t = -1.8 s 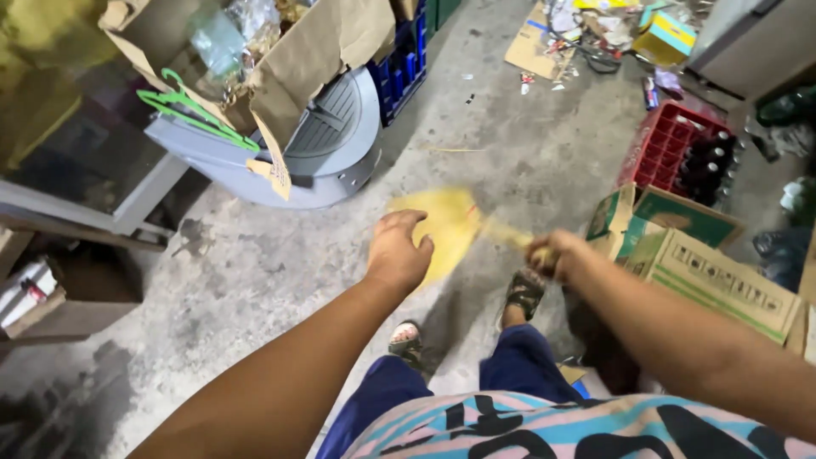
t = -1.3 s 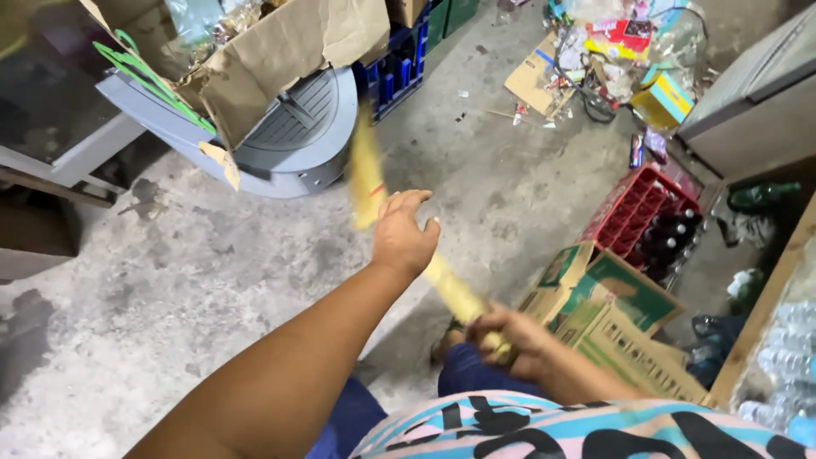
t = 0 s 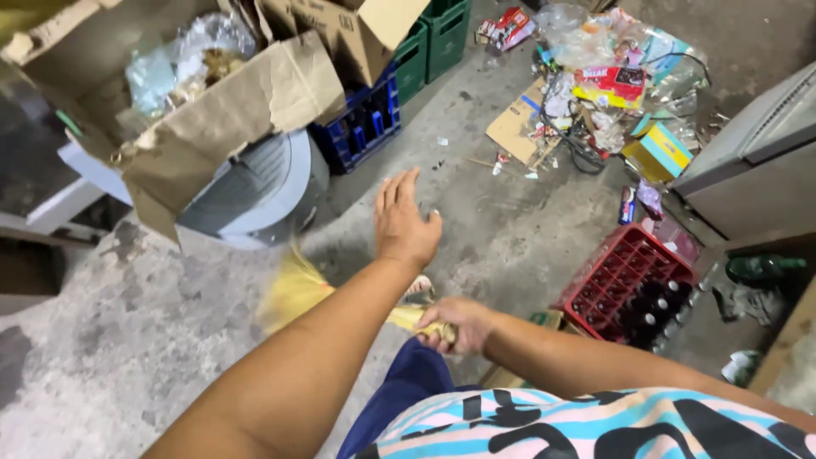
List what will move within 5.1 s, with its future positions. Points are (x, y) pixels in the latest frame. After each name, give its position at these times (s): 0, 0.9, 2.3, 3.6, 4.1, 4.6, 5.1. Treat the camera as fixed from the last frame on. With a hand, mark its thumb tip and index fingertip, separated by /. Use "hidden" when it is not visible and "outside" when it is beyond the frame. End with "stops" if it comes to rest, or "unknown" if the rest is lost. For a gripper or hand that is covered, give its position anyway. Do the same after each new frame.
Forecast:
straw broom: (334, 303) (404, 185) (549, 203) (582, 134) (656, 77) (734, 5) outside
flat cardboard piece: (525, 125) (525, 125) (525, 125) (525, 125) (573, 98) (587, 105) (587, 105)
red and yellow snack wrapper: (609, 87) (609, 87) (609, 87) (609, 87) (663, 78) (728, 18) outside
yellow and blue box: (658, 150) (658, 150) (658, 150) (658, 150) (719, 123) outside outside
clear plastic bag: (574, 36) (574, 36) (574, 36) (574, 36) (610, 39) (649, 24) hidden
left hand: (434, 215)/(413, 171) (471, 152)/(461, 123) (630, 110)/(625, 82) (645, 14)/outside outside outside outside
right hand: (421, 323)/(420, 323) (475, 241)/(470, 235) (599, 219)/(597, 224) (613, 143)/(610, 147) (712, 82)/(708, 84) (727, 15)/(727, 18) outside

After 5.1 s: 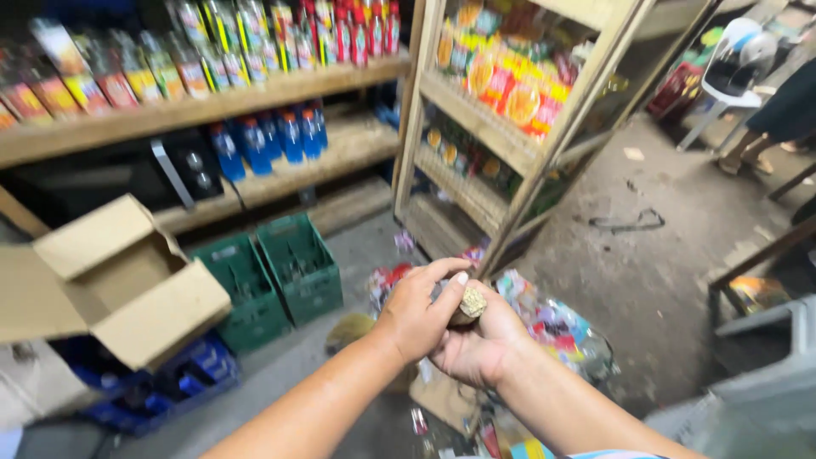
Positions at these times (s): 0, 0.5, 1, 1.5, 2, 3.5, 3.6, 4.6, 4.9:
straw broom: (440, 312) (420, 268) (513, 215) (551, 201) (564, 193) (574, 214) stops
left hand: (461, 282)/(464, 266) (474, 215)/(465, 205) (558, 141)/(543, 155) (588, 134)/(577, 144) (605, 130)/(595, 142) (622, 150)/(612, 161) stops
right hand: (456, 276)/(431, 284) (436, 201)/(422, 214) (516, 144)/(514, 156) (550, 134)/(549, 143) (562, 131)/(565, 142) (578, 154)/(582, 165) stops

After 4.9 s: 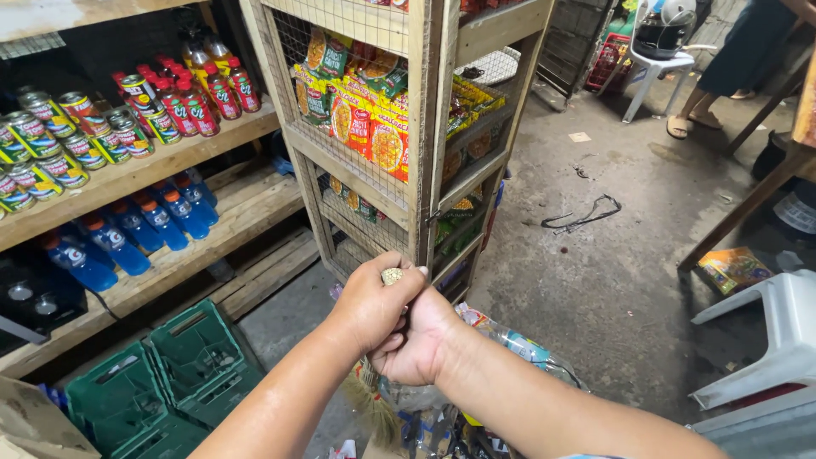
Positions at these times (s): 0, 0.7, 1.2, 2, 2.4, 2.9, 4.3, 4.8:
straw broom: (366, 374) (345, 388) (350, 384) (353, 391) (357, 393) (358, 394) (379, 386) (366, 381)
left hand: (422, 272)/(418, 282) (399, 281)/(395, 292) (402, 281)/(400, 292) (415, 284)/(409, 298) (418, 284)/(414, 298) (418, 276)/(414, 297) (436, 281)/(437, 296) (429, 265)/(427, 286)
right hand: (390, 263)/(384, 289) (367, 273)/(360, 302) (370, 277)/(361, 303) (381, 283)/(376, 310) (388, 283)/(378, 310) (392, 282)/(377, 311) (410, 286)/(399, 307) (401, 276)/(391, 304)

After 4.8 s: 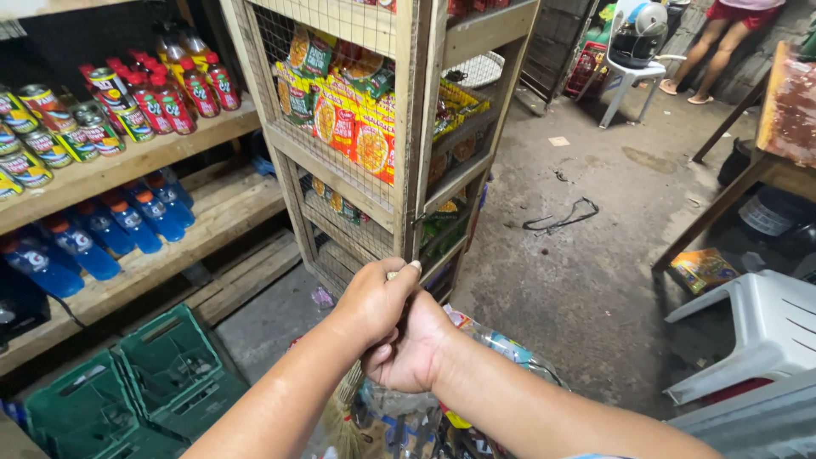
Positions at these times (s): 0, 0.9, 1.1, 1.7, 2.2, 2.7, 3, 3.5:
straw broom: (349, 380) (335, 371) (333, 374) (343, 377) (343, 374) (341, 377) (344, 376) (367, 359)
left hand: (414, 263)/(411, 284) (399, 250)/(395, 267) (395, 246)/(391, 266) (407, 254)/(401, 268) (407, 260)/(403, 275) (401, 262)/(399, 276) (403, 257)/(402, 273) (427, 224)/(424, 252)
right hand: (385, 274)/(375, 302) (368, 261)/(364, 294) (369, 257)/(361, 289) (384, 263)/(374, 295) (383, 271)/(377, 299) (382, 267)/(371, 296) (386, 263)/(375, 298) (695, 160)/(691, 169)

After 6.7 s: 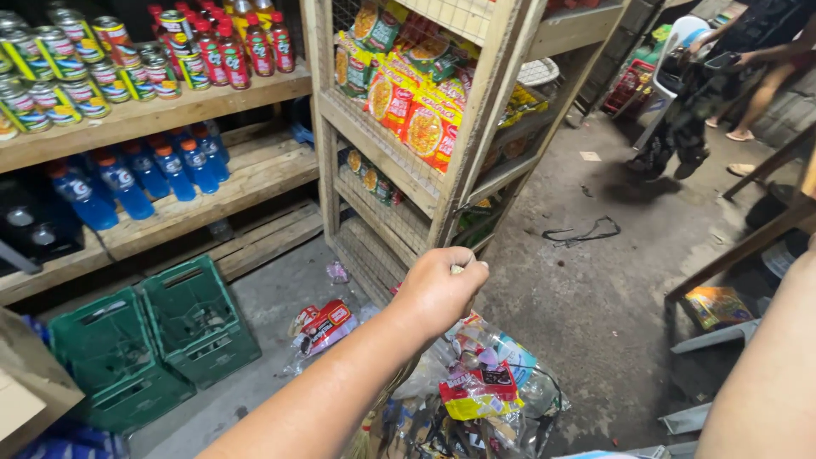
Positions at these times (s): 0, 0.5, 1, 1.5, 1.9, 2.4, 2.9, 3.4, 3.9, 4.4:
straw broom: (403, 372) (372, 377) (362, 386) (381, 388) (395, 384) (397, 384) (386, 393) (384, 388) (389, 382) (390, 380)
left hand: (484, 267)/(472, 285) (457, 261)/(446, 279) (447, 265)/(437, 282) (468, 275)/(458, 297) (486, 283)/(470, 307) (488, 288)/(471, 311) (477, 291)/(461, 314) (474, 291)/(458, 312) (475, 287)/(460, 306) (475, 283)/(460, 305)
right hand: outside/(811, 171) (582, 175)/(577, 183) (514, 178)/(532, 158) (578, 177)/(585, 159) (592, 183)/(614, 168) (581, 179)/(596, 159) (541, 183)/(552, 163) (528, 182)/(537, 162) (519, 184)/(525, 163) (515, 188)/(523, 167)

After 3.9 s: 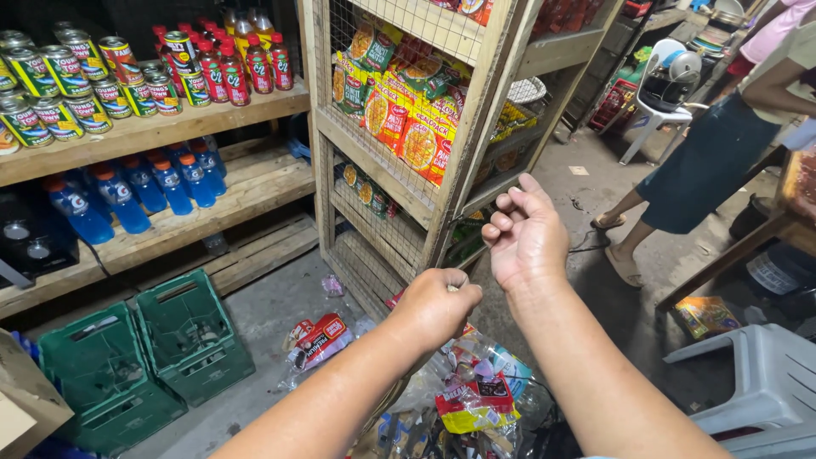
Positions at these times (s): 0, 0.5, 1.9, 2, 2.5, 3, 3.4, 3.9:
straw broom: (398, 385) (398, 383) (408, 390) (408, 390) (407, 393) (407, 395) (429, 355) (250, 432)
left hand: (478, 291)/(464, 310) (478, 287)/(464, 309) (491, 296)/(477, 317) (491, 297)/(477, 318) (492, 297)/(476, 318) (489, 296)/(476, 315) (460, 300)/(452, 309) (338, 412)/(338, 404)
right hand: (516, 193)/(521, 173) (513, 197)/(519, 177) (526, 204)/(534, 185) (526, 205)/(533, 185) (523, 205)/(532, 186) (506, 210)/(510, 193) (432, 298)/(421, 310) (328, 384)/(305, 395)

